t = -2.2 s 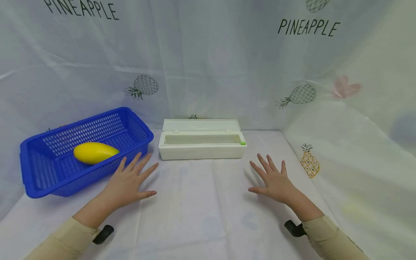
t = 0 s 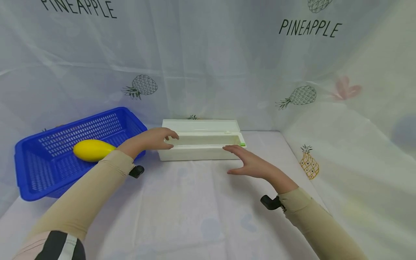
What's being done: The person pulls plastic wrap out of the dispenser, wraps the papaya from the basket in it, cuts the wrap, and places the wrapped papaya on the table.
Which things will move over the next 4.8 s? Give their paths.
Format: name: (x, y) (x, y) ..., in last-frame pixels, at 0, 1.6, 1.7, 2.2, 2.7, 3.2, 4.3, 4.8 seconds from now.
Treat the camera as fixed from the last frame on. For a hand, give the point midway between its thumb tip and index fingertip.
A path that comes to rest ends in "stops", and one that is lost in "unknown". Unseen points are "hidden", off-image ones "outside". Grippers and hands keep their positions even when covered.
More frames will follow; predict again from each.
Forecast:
left hand: (175, 144) (172, 142) (172, 141) (172, 140) (171, 139) (170, 140) (168, 130) (164, 126)
right hand: (227, 161) (191, 143) (191, 143) (207, 144) (222, 142) (230, 142) (238, 130) (240, 124)

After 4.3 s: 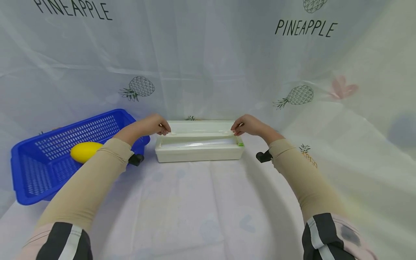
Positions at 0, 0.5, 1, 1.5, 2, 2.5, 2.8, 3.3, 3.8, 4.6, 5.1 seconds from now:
clear plastic wrap: (200, 139) (200, 136) (200, 132) (198, 126) (199, 120) (198, 115) (198, 116) (205, 123) (210, 121) (202, 121) (203, 116)
left hand: (166, 131) (162, 127) (159, 121) (155, 111) (155, 107) (147, 87) (153, 96) (186, 112) (192, 105) (166, 105) (164, 92)
right hand: (236, 130) (237, 125) (238, 117) (240, 107) (243, 98) (246, 90) (239, 90) (242, 94) (247, 97) (249, 93) (254, 79)

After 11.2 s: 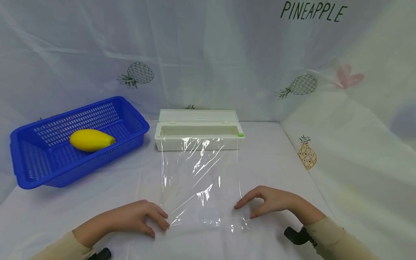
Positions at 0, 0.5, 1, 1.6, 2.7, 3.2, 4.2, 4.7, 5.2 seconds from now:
yellow papaya: (92, 140) (92, 140) (92, 140) (92, 140) (91, 144) (96, 136) (157, 142) (189, 160) (199, 150)
left hand: (160, 238) (154, 245) (144, 198) (109, 139) (96, 145) (102, 135) (158, 142) (186, 162) (181, 151)
right hand: (245, 215) (241, 188) (235, 169) (222, 148) (207, 157) (200, 159) (196, 166) (194, 172) (213, 156)

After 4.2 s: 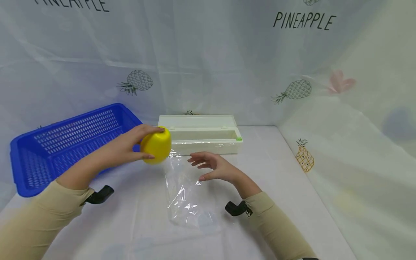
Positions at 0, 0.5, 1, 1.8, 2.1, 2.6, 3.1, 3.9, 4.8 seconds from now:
yellow papaya: (156, 146) (188, 163) (196, 153) (204, 162) (203, 166) (202, 165) (200, 165) (199, 170) (199, 170)
left hand: (157, 146) (184, 166) (180, 154) (190, 166) (190, 170) (188, 169) (184, 166) (187, 205) (177, 229)
right hand: (195, 169) (193, 176) (211, 160) (221, 165) (220, 169) (218, 166) (217, 164) (219, 166) (242, 223)

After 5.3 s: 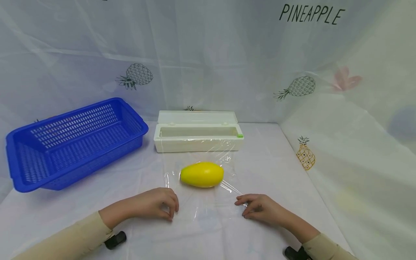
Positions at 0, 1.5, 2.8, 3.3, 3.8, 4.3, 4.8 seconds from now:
clear plastic wrap: (203, 188) (204, 184) (204, 177) (204, 173) (204, 165) (204, 160) (204, 157)
left hand: (171, 223) (172, 203) (164, 196) (162, 191) (169, 179) (173, 163) (176, 154)
right hand: (245, 221) (247, 219) (255, 200) (257, 201) (253, 182) (246, 160) (239, 152)

